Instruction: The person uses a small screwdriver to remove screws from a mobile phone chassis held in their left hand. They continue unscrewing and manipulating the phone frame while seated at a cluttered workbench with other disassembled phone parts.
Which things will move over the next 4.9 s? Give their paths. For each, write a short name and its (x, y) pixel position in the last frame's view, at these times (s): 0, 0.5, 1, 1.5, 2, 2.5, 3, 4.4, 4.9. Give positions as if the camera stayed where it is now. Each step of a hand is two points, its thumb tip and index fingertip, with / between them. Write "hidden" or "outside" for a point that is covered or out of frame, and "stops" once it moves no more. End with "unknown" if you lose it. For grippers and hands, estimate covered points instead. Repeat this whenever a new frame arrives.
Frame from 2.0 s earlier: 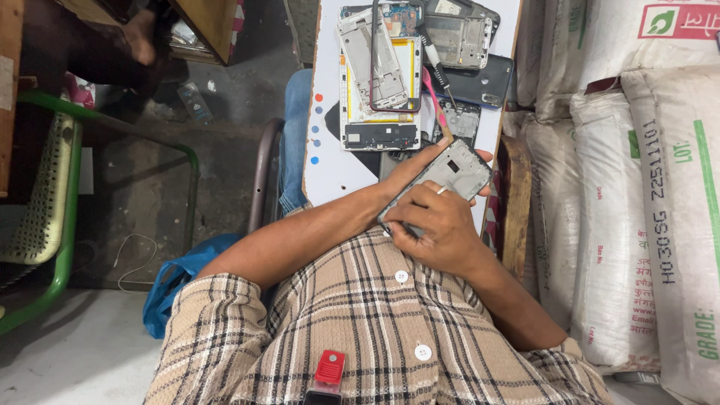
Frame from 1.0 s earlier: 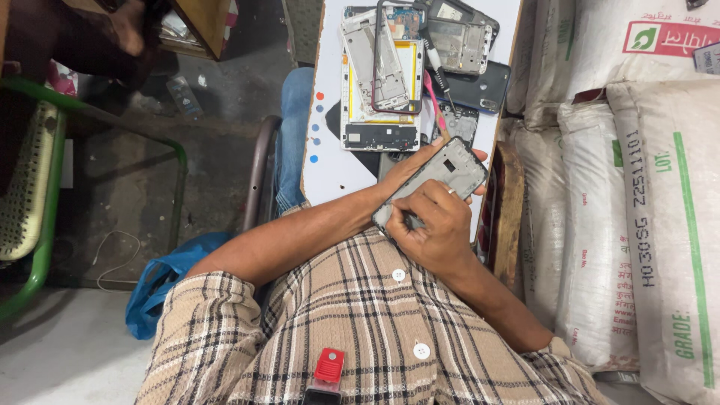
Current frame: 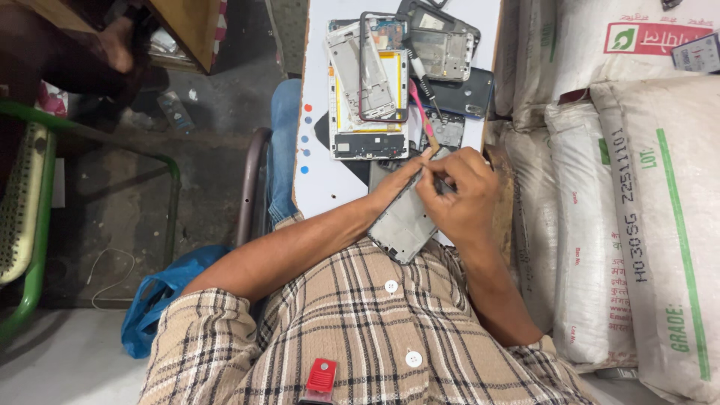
small black screwdriver: (443, 182) (471, 165) (469, 165) (455, 174) (439, 203) (469, 169) (434, 190) (452, 180) (452, 179)
right hand: (422, 171)/(427, 166) (458, 152)/(463, 146) (453, 150)/(458, 145) (438, 162)/(445, 155) (421, 192)/(426, 187) (453, 155)/(458, 148) (419, 179)/(426, 173) (437, 168)/(444, 164) (436, 168)/(443, 163)

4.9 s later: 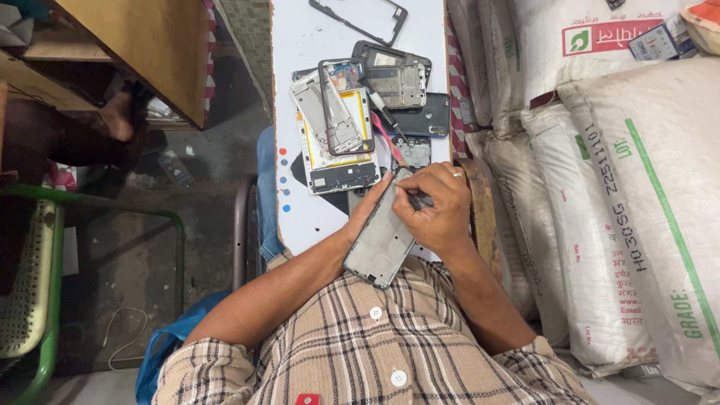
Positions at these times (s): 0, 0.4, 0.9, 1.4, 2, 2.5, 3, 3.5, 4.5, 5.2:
small black screwdriver: (415, 199) (415, 201) (412, 206) (414, 196) (408, 210) (410, 204) (407, 216) (404, 212) (401, 221) (377, 244)
right hand: (399, 191)/(404, 186) (399, 191)/(404, 187) (397, 198)/(401, 196) (401, 187)/(405, 183) (394, 202)/(400, 197) (396, 195)/(401, 191) (393, 207)/(398, 203) (391, 201)/(397, 197) (386, 214)/(390, 209) (365, 236)/(371, 233)

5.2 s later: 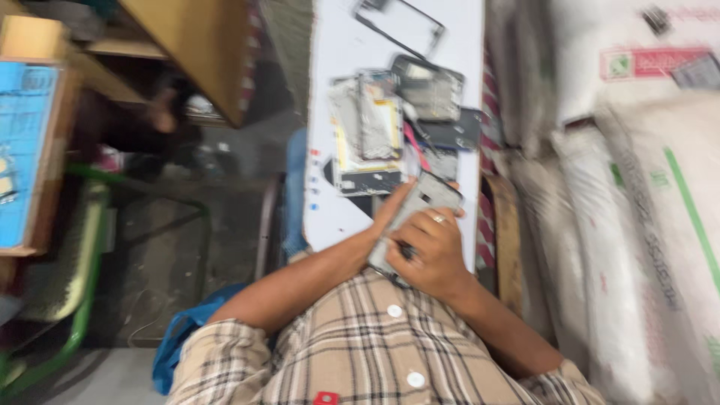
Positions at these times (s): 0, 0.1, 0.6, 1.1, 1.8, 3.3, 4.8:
small black screwdriver: (405, 250) (403, 244) (419, 231) (414, 250) (430, 241) (436, 230) hidden
left hand: (419, 189)/(441, 202) (419, 183)/(438, 193) (413, 176)/(440, 189) (418, 180)/(453, 191) (421, 178)/(457, 188) (423, 186)/(448, 199) (424, 179)/(459, 201)
right hand: (394, 242)/(400, 239) (386, 240)/(392, 237) (400, 225)/(406, 219) (393, 244)/(396, 235) (413, 232)/(406, 220) (420, 223)/(426, 220) (507, 207)/(520, 212)

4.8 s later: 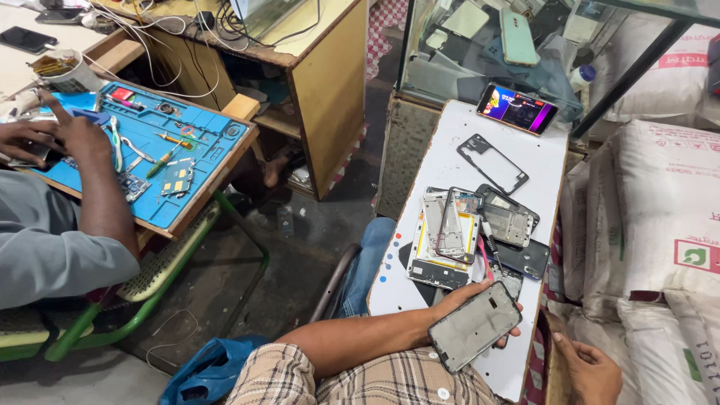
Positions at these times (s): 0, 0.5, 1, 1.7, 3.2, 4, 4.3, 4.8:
right hand: (558, 339)/(571, 351) (562, 334)/(541, 330) (574, 331)/(549, 327) (568, 342)/(560, 335) (570, 334)/(570, 332) (574, 336)/(568, 337) (572, 338)/(568, 334) (569, 338)/(567, 336)

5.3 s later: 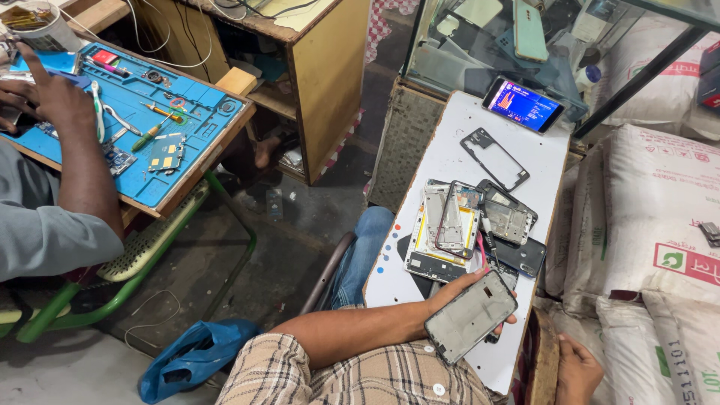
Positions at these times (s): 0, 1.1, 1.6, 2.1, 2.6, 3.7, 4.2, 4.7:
grey metal phone chassis: (471, 316) (518, 366) (507, 362) stops
left hand: (484, 267)/(513, 299) (531, 329)/(552, 364) (526, 323)/(547, 360) (525, 317)/(543, 347) (528, 318)/(546, 347) (530, 321)/(546, 353) stops
right hand: (561, 332)/(559, 332) (535, 336)/(547, 326) (539, 336)/(548, 328) (551, 330)/(557, 331) (547, 335)/(553, 325) stops

